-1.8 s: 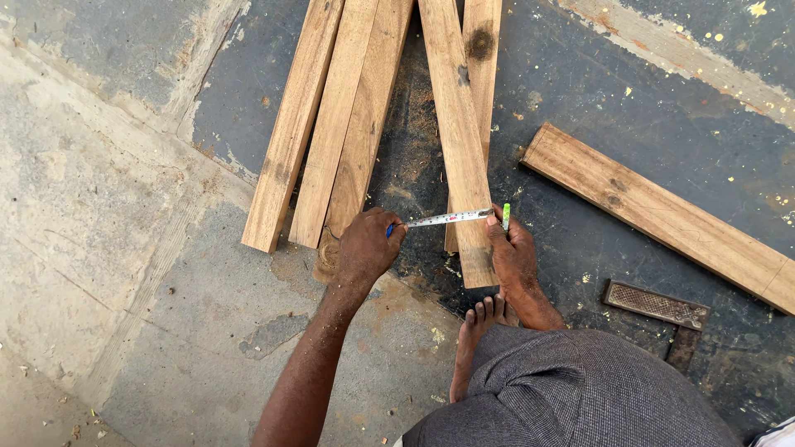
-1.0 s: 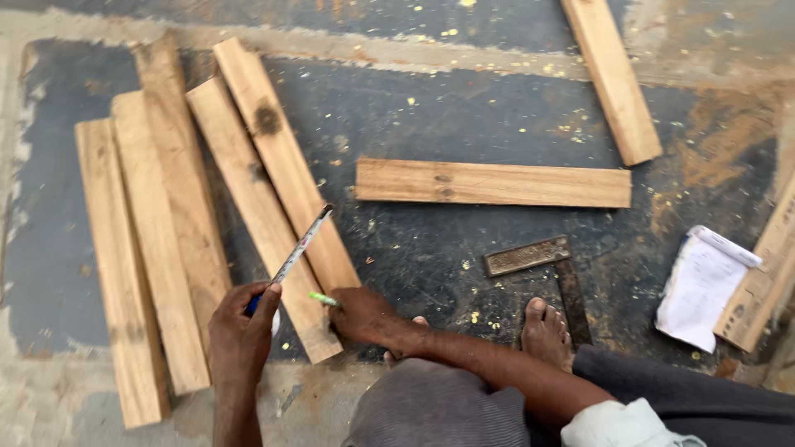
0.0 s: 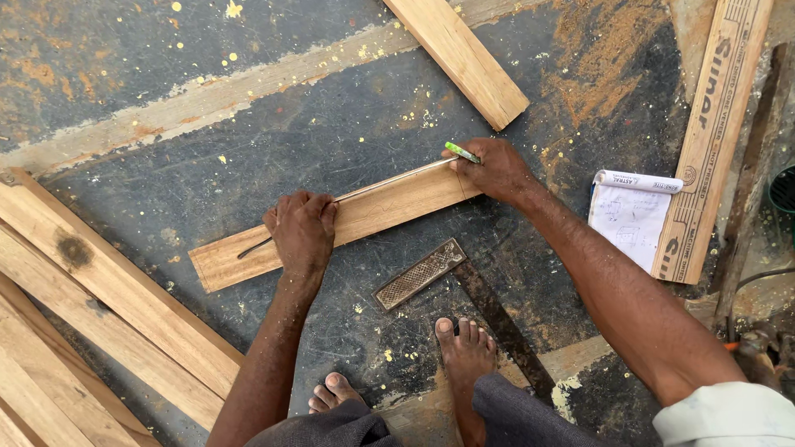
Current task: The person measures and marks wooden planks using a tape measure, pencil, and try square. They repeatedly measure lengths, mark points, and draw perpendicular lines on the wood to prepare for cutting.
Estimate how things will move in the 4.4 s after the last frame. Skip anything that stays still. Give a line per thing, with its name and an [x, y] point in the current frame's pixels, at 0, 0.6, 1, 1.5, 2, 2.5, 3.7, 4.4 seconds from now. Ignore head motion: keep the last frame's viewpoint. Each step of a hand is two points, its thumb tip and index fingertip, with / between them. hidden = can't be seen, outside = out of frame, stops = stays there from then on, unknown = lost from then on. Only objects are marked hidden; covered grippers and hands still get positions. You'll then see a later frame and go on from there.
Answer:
blue tape measure: [313, 214] [311, 220] [311, 216] [310, 214] [310, 214] [310, 213] [345, 348] [345, 348]
green pen: [462, 153] [465, 149] [515, 152] [466, 180] [463, 176] [462, 174] [437, 223] [465, 214]
metal try square: [472, 283] [472, 283] [472, 283] [472, 283] [472, 283] [472, 283] [410, 221] [419, 209]
left hand: [335, 204]/[329, 201] [327, 208]/[322, 205] [328, 207]/[323, 203] [331, 205]/[325, 203] [331, 205]/[326, 202] [331, 204]/[326, 201] [380, 218]/[374, 172] [394, 194]/[402, 168]
right hand: [453, 166]/[449, 154] [453, 161]/[447, 153] [517, 130]/[496, 159] [439, 183]/[435, 172] [434, 180]/[433, 172] [434, 181]/[432, 173] [408, 236]/[430, 197] [449, 206]/[446, 195]

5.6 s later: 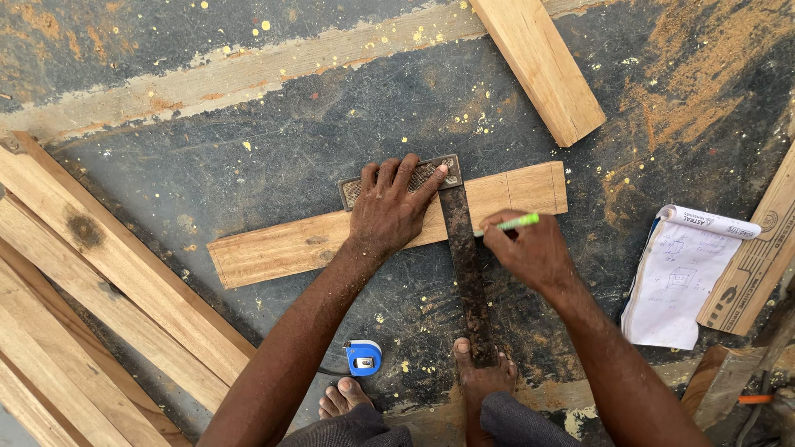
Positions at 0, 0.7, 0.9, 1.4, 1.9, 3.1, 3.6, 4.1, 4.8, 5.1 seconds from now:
green pen: [509, 223] [560, 238] [551, 172] [526, 137] [546, 179] [500, 188] [489, 175] [540, 185] [535, 186] [533, 174]
metal try square: [458, 217] [461, 212] [412, 212] [292, 257] [426, 214] [438, 223] [438, 223] [452, 224] [474, 220] [472, 220]
wooden plank with marked lines: [391, 225] [391, 225] [388, 222] [369, 223] [359, 223] [362, 218] [363, 217] [360, 225] [354, 228] [353, 227]
left hand: [429, 197]/[443, 170] [436, 195]/[441, 156] [390, 195]/[369, 152] [256, 234]/[226, 182] [396, 191]/[391, 133] [398, 223]/[426, 176] [393, 226]/[425, 179] [429, 238]/[440, 179] [425, 219]/[463, 174] [423, 218]/[463, 175]
right hand: [493, 229]/[489, 228] [529, 236]/[524, 219] [525, 225]/[535, 153] [501, 220]/[515, 161] [508, 226]/[533, 167] [466, 207]/[467, 199] [463, 192]/[463, 187] [509, 203]/[508, 194] [508, 207]/[504, 198] [502, 196]/[500, 190]

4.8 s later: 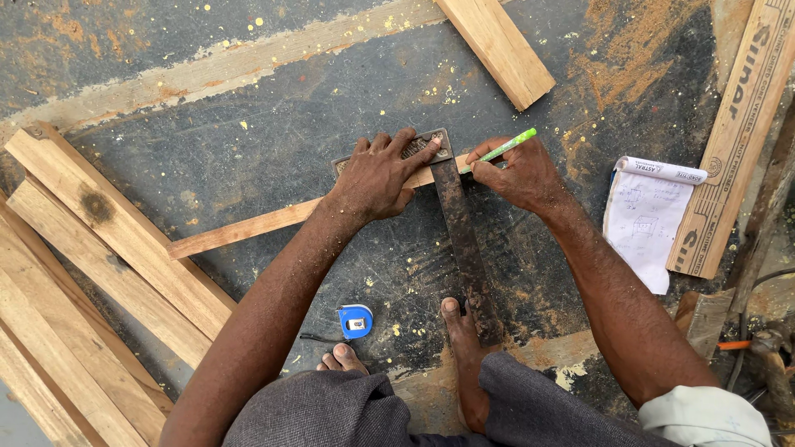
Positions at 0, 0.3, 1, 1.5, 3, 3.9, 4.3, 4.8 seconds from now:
green pen: [501, 149] [498, 139] [487, 173] [483, 187] [438, 177] [457, 211] [454, 216] [489, 177]
metal try square: [451, 190] [449, 190] [368, 143] [376, 183] [402, 176] [404, 172] [403, 173] [426, 163]
left hand: [406, 191]/[436, 145] [403, 190]/[436, 146] [332, 148]/[302, 130] [399, 250]/[399, 201] [396, 251]/[419, 197] [395, 250]/[421, 197] [395, 253]/[418, 199] [420, 249]/[447, 195]
right hand: [478, 169]/[475, 164] [472, 161]/[471, 158] [470, 166]/[473, 152] [459, 194]/[458, 186] [428, 192]/[429, 186] [446, 220]/[437, 209] [440, 217]/[434, 203] [473, 191]/[470, 189]

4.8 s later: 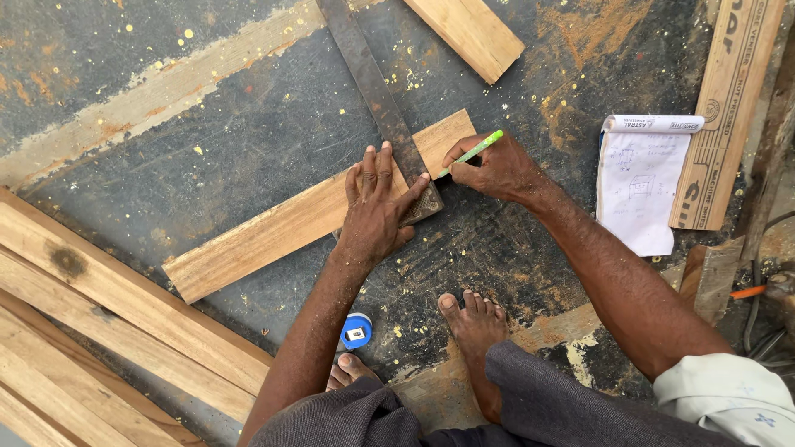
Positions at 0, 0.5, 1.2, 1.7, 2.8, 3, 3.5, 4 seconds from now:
blue tape measure: [356, 332] [356, 332] [356, 332] [356, 332] [356, 332] [364, 302] [359, 318] [340, 314]
green pen: [471, 153] [470, 151] [497, 192] [439, 236] [427, 148] [409, 124] [415, 238] [429, 244]
metal try square: [402, 147] [409, 146] [410, 141] [386, 242] [422, 299] stops
wooden plank with marked lines: [325, 209] [325, 209] [325, 209] [325, 209] [333, 177] [373, 177] [348, 204] [348, 204]
left hand: [411, 238]/[430, 179] [418, 236]/[433, 179] [411, 214]/[433, 167] [325, 265]/[331, 223] [357, 245]/[363, 219] [401, 317]/[385, 284] [379, 293]/[388, 280] [352, 308]/[356, 281]
right hand: [456, 171]/[453, 168] [455, 171]/[452, 168] [475, 194]/[468, 179] [427, 258]/[408, 214] [416, 215]/[401, 138] [431, 190]/[395, 135] [397, 291]/[383, 234] [407, 280]/[404, 259]

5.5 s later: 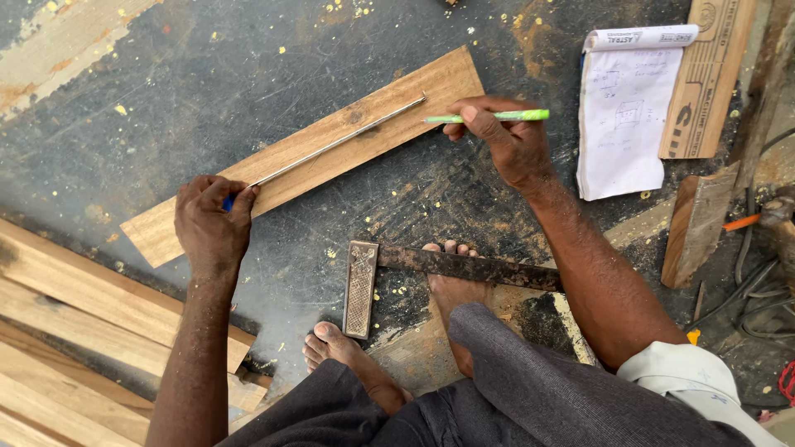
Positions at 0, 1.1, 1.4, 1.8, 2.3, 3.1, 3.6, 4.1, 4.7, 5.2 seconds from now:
blue tape measure: [229, 201] [231, 198] [231, 199] [233, 198] [231, 198] [232, 199] [273, 286] [258, 288] stops
green pen: [488, 117] [447, 116] [445, 114] [447, 114] [447, 114] [454, 223] [422, 230] [484, 102] [417, 79] [417, 62]
metal try square: [404, 257] [404, 257] [404, 257] [404, 257] [404, 257] [404, 257] [402, 225] [330, 120] [322, 96] [306, 91]
wooden plank with marked lines: [308, 155] [308, 155] [308, 155] [308, 155] [308, 155] [308, 155] [308, 155] [300, 151] [205, 136] [205, 136]
left hand: [254, 188]/[243, 191] [259, 184]/[250, 186] [260, 183]/[249, 186] [261, 182]/[250, 185] [260, 182]/[250, 185] [261, 184]/[248, 187] [313, 267]/[278, 244] [280, 131]/[251, 84] [298, 112]/[260, 79] [292, 95]/[253, 63]
right hand: [470, 114]/[455, 114] [409, 125]/[409, 116] [407, 124]/[408, 114] [409, 123]/[411, 112] [409, 120]/[410, 113] [423, 226]/[421, 205] [409, 239]/[402, 202] [455, 108]/[478, 58] [377, 78]/[373, 70] [381, 71]/[379, 62]

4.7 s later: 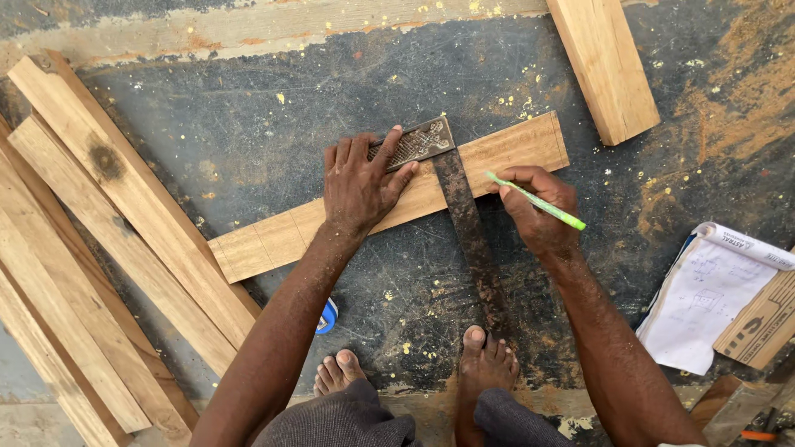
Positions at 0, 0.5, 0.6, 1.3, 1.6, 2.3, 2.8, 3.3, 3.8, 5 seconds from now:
green pen: [537, 201] [542, 186] [541, 186] [514, 174] [511, 214] [578, 161] [572, 167] [575, 159] [574, 161] [523, 221]
metal try square: [455, 181] [454, 175] [456, 176] [456, 181] [457, 181] [482, 171] [499, 166] [501, 165] [499, 166] [472, 178]
left hand: [415, 171]/[397, 131] [419, 158]/[401, 119] [422, 162]/[404, 123] [417, 168]/[401, 131] [418, 167]/[402, 130] [447, 163]/[425, 122] [461, 157]/[445, 113] [462, 154]/[446, 112] [460, 155]/[443, 113] [423, 171]/[408, 140]
right hand: [504, 184]/[500, 173] [507, 177]/[507, 168] [510, 181]/[512, 170] [492, 173]/[494, 156] [493, 214]/[489, 196] [547, 164]/[548, 151] [543, 170]/[542, 158] [547, 162]/[546, 156] [543, 165]/[545, 156] [513, 218]/[508, 202]

